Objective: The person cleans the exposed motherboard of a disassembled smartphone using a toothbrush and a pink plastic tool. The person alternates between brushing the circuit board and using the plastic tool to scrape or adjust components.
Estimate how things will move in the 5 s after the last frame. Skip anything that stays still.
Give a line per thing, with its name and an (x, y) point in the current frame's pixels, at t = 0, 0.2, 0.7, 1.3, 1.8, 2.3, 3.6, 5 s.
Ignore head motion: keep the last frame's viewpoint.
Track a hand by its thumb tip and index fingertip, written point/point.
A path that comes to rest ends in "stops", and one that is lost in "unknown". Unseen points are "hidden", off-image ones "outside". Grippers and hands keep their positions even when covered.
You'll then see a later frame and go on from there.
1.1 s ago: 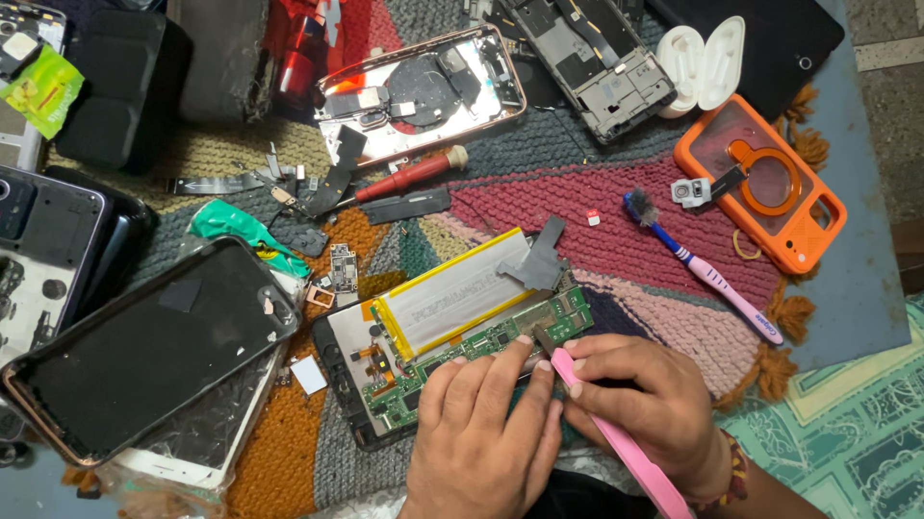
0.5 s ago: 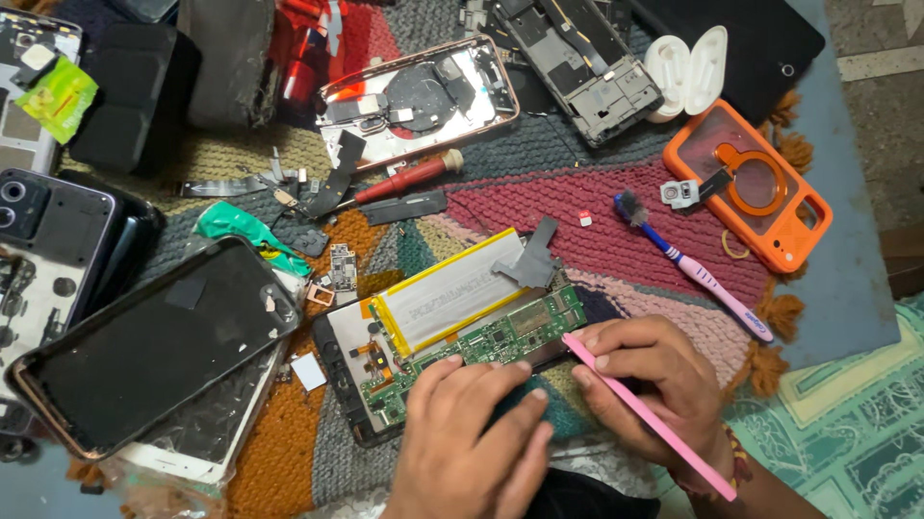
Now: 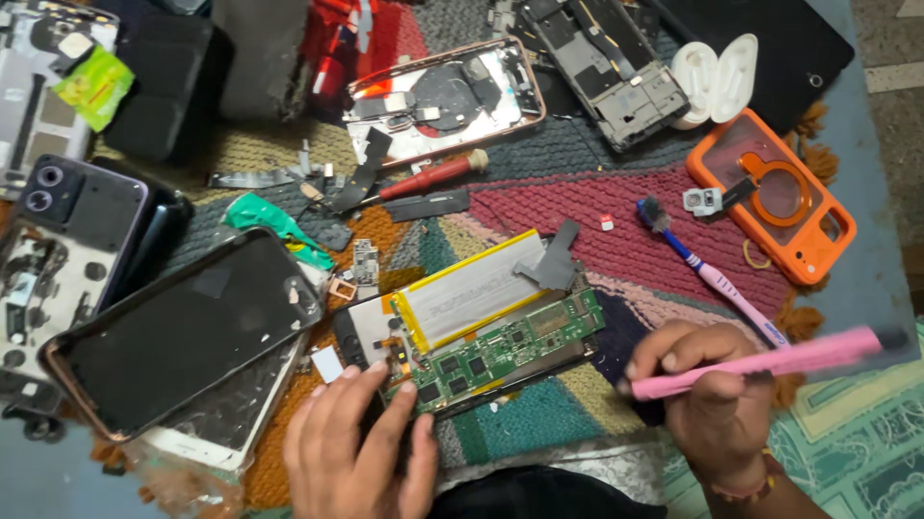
pink plastic utility knife: (765, 363) (707, 337) (625, 253) stops
blue and pink toothbrush: (712, 274) (712, 274) (712, 274) (677, 326) (631, 360) (550, 421) (597, 396) (591, 409)
left hand: (423, 419)/(406, 387) (426, 417)/(408, 381) (426, 417)/(408, 380) (424, 420)/(408, 383) (423, 422)/(406, 387) (424, 420)/(407, 384) (491, 305)/(487, 254) (465, 361)/(489, 257)
right hand: (721, 384)/(668, 357) (670, 368)/(650, 313) (706, 313)/(744, 263) (711, 367)/(698, 330) (663, 395)/(637, 342) (602, 461)/(554, 409) (612, 429)/(605, 380) (628, 452)/(598, 403)

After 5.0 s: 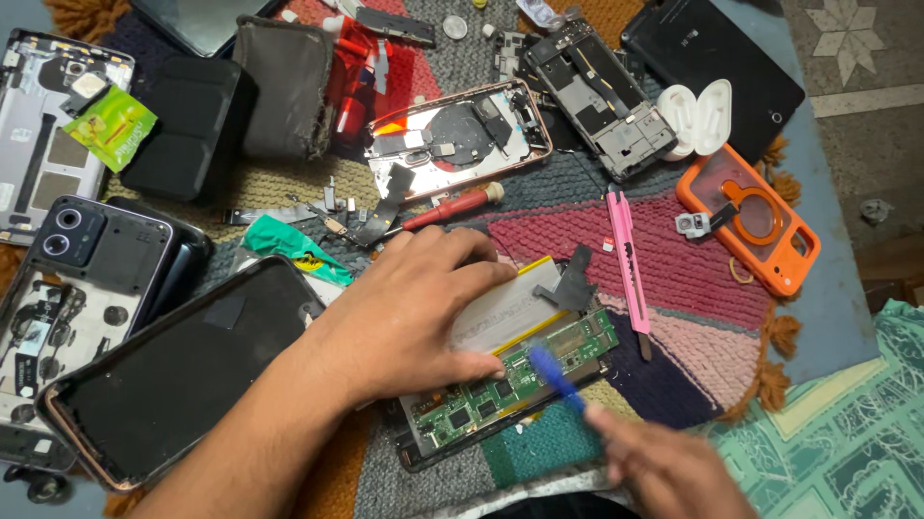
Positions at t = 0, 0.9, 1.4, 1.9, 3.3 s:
blue and pink toothbrush: (592, 417) (610, 423) (612, 416) (589, 424) (567, 435)
right hand: (629, 455)/(599, 411) (638, 452)/(623, 408) (637, 448)/(621, 404) (604, 468)/(600, 412) (589, 480)/(576, 426)

